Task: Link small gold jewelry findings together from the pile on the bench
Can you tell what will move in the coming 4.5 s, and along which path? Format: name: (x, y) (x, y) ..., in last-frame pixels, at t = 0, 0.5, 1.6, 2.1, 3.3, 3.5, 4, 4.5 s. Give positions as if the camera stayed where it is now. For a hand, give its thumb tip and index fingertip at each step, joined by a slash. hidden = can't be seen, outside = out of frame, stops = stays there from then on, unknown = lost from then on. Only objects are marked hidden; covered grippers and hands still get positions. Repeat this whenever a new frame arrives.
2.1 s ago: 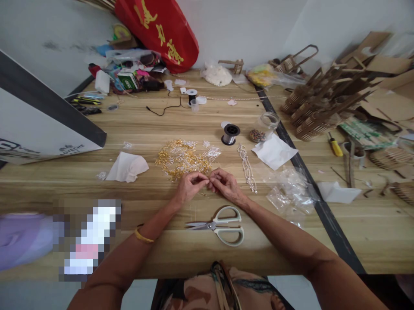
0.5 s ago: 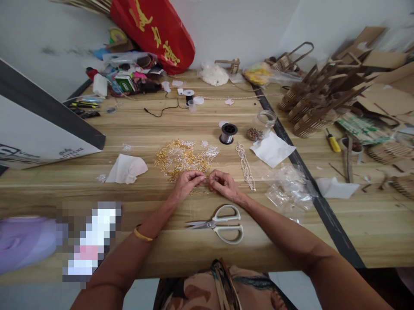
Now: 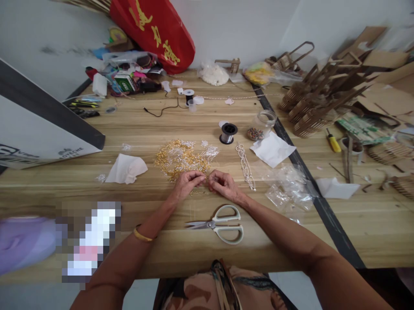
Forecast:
right hand: (209, 183)/(211, 185) (208, 183)/(211, 185) (207, 183)/(210, 185) (207, 183)/(210, 184) (206, 183)/(207, 177) (206, 184)/(206, 178) stops

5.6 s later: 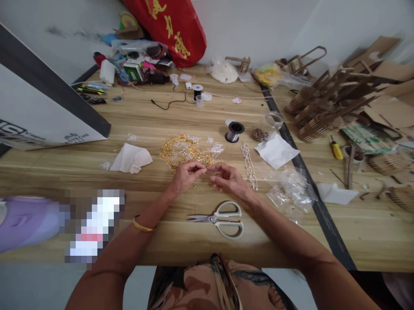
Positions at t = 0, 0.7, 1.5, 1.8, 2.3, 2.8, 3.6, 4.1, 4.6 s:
small gold jewelry finding: (207, 171) (209, 175) (207, 182) (208, 184) (211, 185) (210, 182) (207, 184) (203, 185) (206, 177)
left hand: (207, 171)/(206, 172) (208, 174)/(207, 176) (205, 178)/(206, 177) (209, 186)/(208, 185) (212, 186)/(211, 188) (210, 184)/(210, 186) (205, 185)/(205, 188) (201, 186)/(200, 189) (203, 178)/(205, 180)
right hand: (210, 179)/(209, 171) (210, 177)/(210, 177) (217, 173)/(215, 174) (219, 170)/(217, 172) (219, 170)/(218, 172) (216, 173)/(215, 175) (216, 177)/(214, 177) stops

